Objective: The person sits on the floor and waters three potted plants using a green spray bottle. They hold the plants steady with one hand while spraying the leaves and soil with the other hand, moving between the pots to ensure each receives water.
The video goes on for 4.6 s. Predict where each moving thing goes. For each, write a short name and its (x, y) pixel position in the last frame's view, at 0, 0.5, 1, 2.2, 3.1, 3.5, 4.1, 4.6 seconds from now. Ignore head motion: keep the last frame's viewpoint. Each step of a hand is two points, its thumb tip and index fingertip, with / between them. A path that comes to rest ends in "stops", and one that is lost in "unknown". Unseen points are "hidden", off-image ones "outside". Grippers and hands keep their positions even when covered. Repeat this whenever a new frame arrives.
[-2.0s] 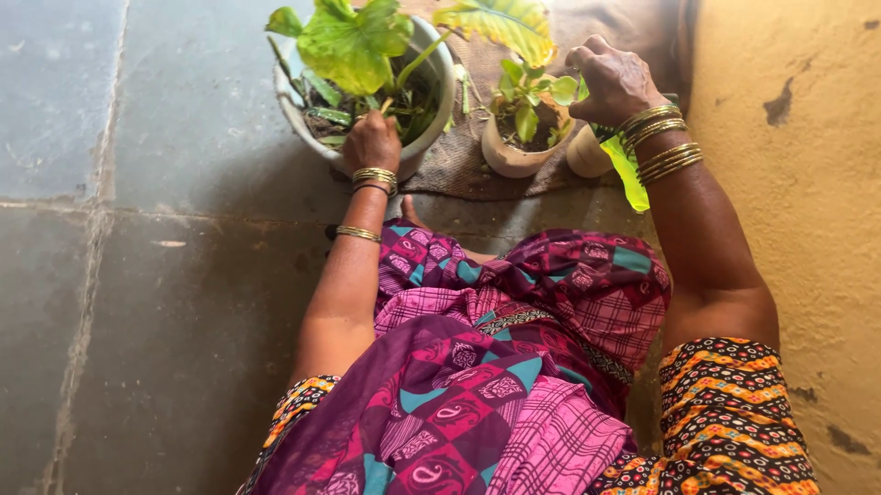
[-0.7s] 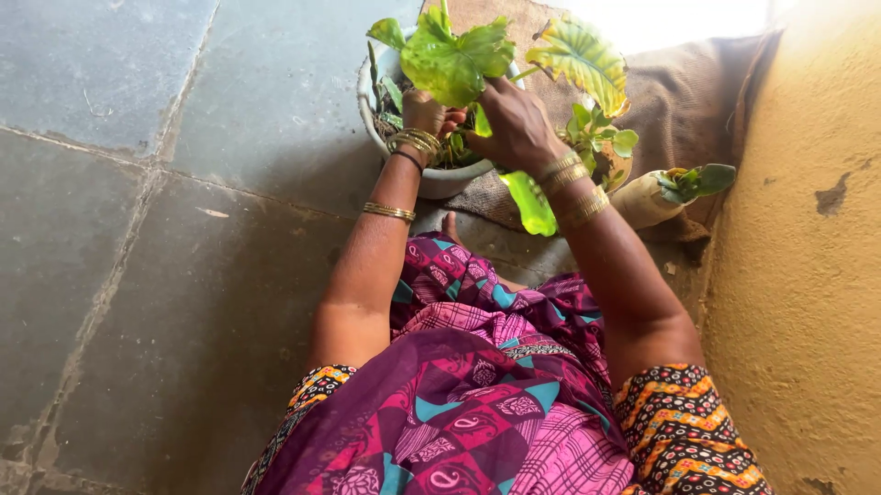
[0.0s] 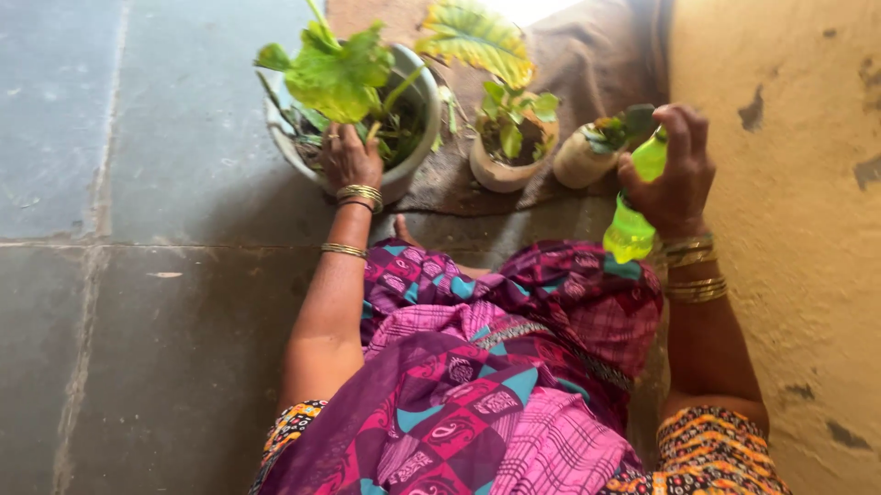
green plastic soda bottle: (639, 194) (686, 185) (683, 177) (582, 145) (441, 161) (461, 182) (687, 182) (682, 171)
left hand: (374, 140)/(353, 130) (376, 141)/(352, 124) (372, 143)/(350, 121) (374, 142)/(352, 126) (367, 131)/(354, 125) (362, 124)/(359, 133) (367, 131)/(361, 130) (366, 134)/(361, 132)
right hand: (623, 157)/(656, 119) (661, 149)/(674, 106) (655, 146)/(661, 103) (533, 121)/(536, 77) (396, 143)/(392, 122) (417, 158)/(403, 107) (656, 147)/(668, 102) (646, 136)/(652, 94)

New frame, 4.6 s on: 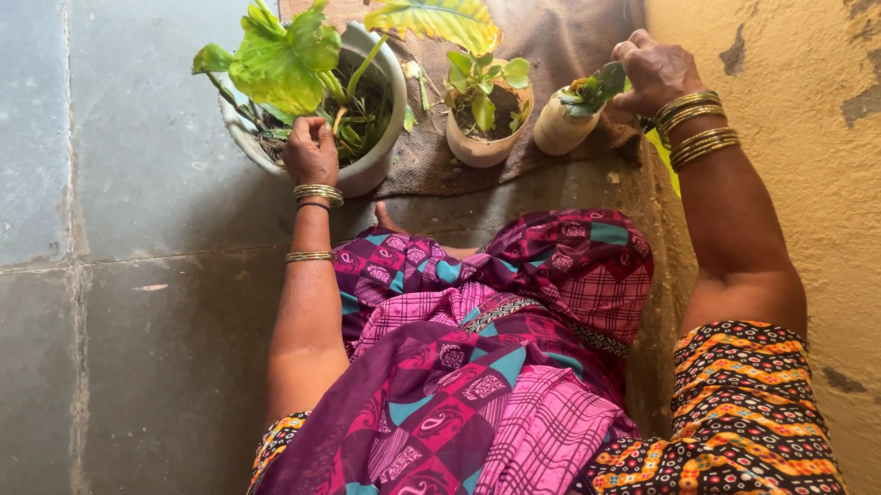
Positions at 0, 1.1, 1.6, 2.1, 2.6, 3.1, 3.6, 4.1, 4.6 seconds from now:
green plastic soda bottle: (654, 133) (548, 100) (444, 46) (363, 37) (544, 63) (572, 86) (571, 86) (654, 120) (609, 108)
left hand: (325, 124)/(320, 123) (312, 122)/(310, 120) (226, 15)/(230, 15) outside/(278, 7) outside/(251, 27) (459, 23)/(463, 20) (482, 25)/(489, 22) (378, 113)/(378, 121) (314, 131)/(308, 141)
right hand: (615, 100)/(618, 55) (503, 69)/(490, 20) (381, 32)/outside (289, 23)/outside (492, 21)/outside (525, 63)/(509, 11) (522, 55)/outside (616, 93)/(617, 45) (567, 80)/(567, 26)

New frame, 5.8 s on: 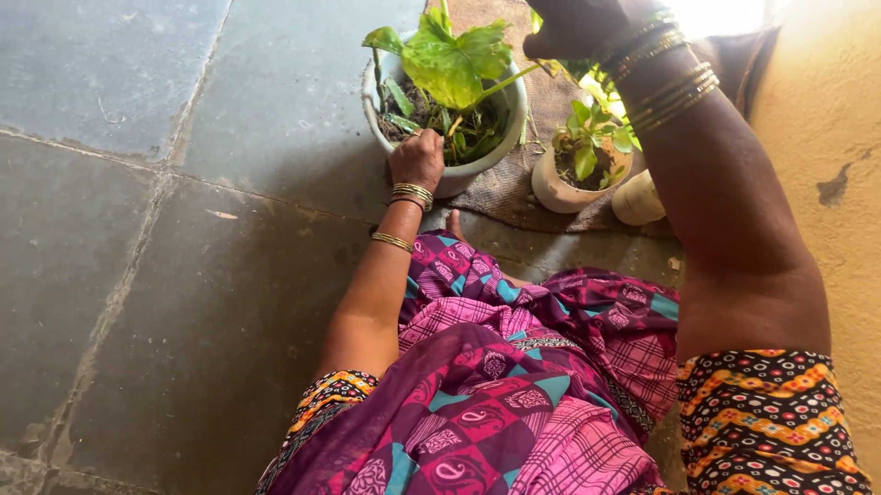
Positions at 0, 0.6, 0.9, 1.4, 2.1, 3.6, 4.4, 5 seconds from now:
green plastic soda bottle: (581, 66) (598, 92) (615, 176) (509, 175) (716, 255) (689, 185) (631, 114) (517, 53)
left hand: (439, 137)/(432, 143) (440, 136)/(432, 142) (441, 133)/(434, 138) (456, 101)/(457, 95) (461, 139)/(446, 143) (459, 138)/(446, 141) (405, 75)/(406, 81) outside/(437, 1)
right hand: (526, 44)/(544, 16) (552, 48)/(579, 4) (568, 144)/(567, 90) (460, 142)/(458, 92) (699, 211)/(739, 173) (658, 147)/(664, 104) (580, 78)/(584, 25) (460, 22)/(477, 15)

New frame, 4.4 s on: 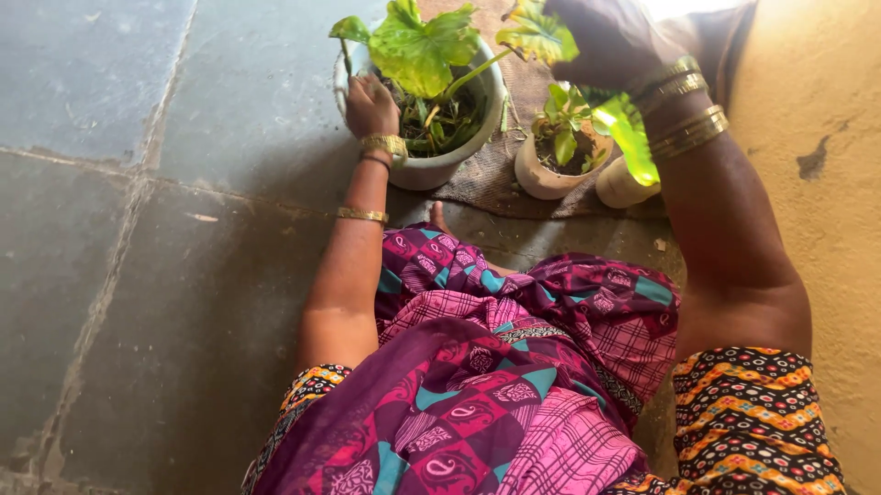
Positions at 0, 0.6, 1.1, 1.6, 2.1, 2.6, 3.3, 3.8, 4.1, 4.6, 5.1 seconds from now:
green plastic soda bottle: (603, 99) (485, 44) (585, 109) (585, 235) (565, 239) (574, 279) (601, 286) (659, 263) (732, 233) (724, 216) (720, 216)
left hand: (373, 74)/(375, 81) outside outside/(368, 6) (504, 201)/(492, 153) (564, 276)/(542, 219) (561, 317)/(571, 268) (571, 331)/(590, 289) (525, 236)/(525, 205) (441, 146)/(427, 146) (435, 144)/(421, 155) (436, 142)/(422, 154)
right hand: (549, 66)/(549, 11) (424, 16)/(441, 8) (557, 63)/(588, 6) (567, 200)/(605, 164) (547, 226)/(601, 190) (567, 262)/(615, 218) (603, 277)/(677, 232) (633, 228)/(675, 196) (705, 188)/(730, 146) (697, 187)/(702, 149) (693, 190)/(694, 153)

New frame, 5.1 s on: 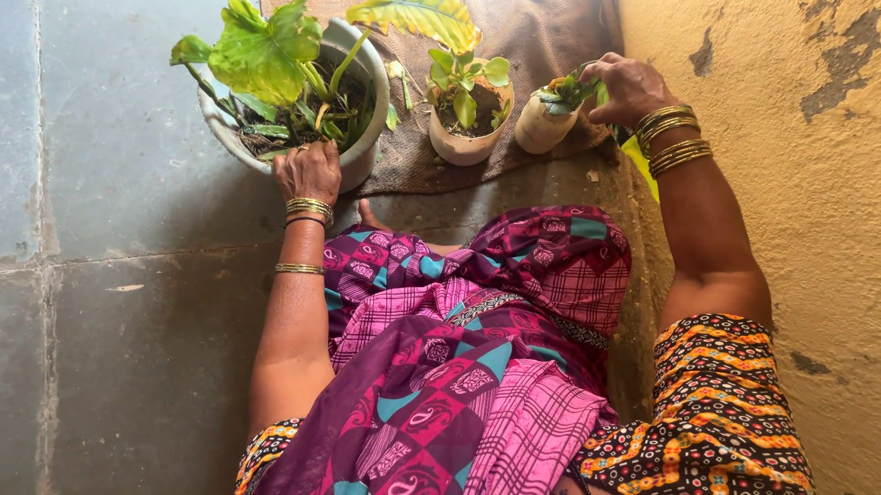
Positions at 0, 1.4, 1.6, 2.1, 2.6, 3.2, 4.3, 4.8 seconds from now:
green plastic soda bottle: (625, 135) (525, 90) (489, 103) (363, 129) (494, 137) (620, 141) (646, 128) (619, 118)
left hand: (331, 140)/(324, 155) (332, 141)/(326, 150) (325, 120)/(316, 118) (302, 77)/(311, 76) (315, 108)/(311, 135) (333, 132)/(319, 123) stops
right hand: (593, 117)/(584, 79) (477, 67)/(461, 21) (441, 90)/(414, 43) (308, 119)/(265, 71) (453, 102)/(451, 59) (588, 102)/(597, 56) (612, 100)/(608, 56) (576, 88)/(573, 41)

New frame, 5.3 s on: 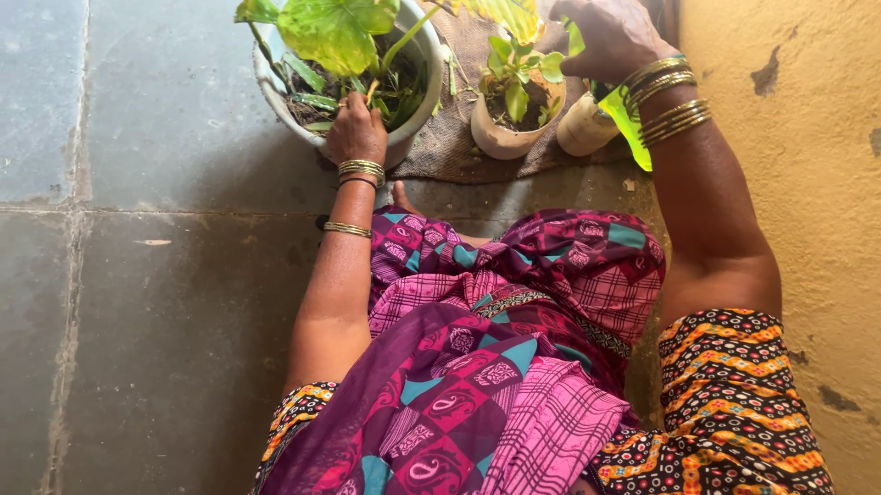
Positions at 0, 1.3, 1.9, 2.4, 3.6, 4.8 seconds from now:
green plastic soda bottle: (606, 95) (481, 138) (644, 172) (695, 147) (606, 105) (454, 151)
left hand: (375, 110)/(363, 103) (347, 76)/(338, 92) (363, 116)/(342, 92) (365, 117)/(346, 91) (365, 115)/(344, 91) (350, 87)/(345, 101)
right hand: (560, 62)/(558, 19) (440, 101)/(438, 45) (614, 129)/(624, 89) (663, 110)/(674, 63) (564, 70)/(561, 22) (410, 125)/(397, 71)

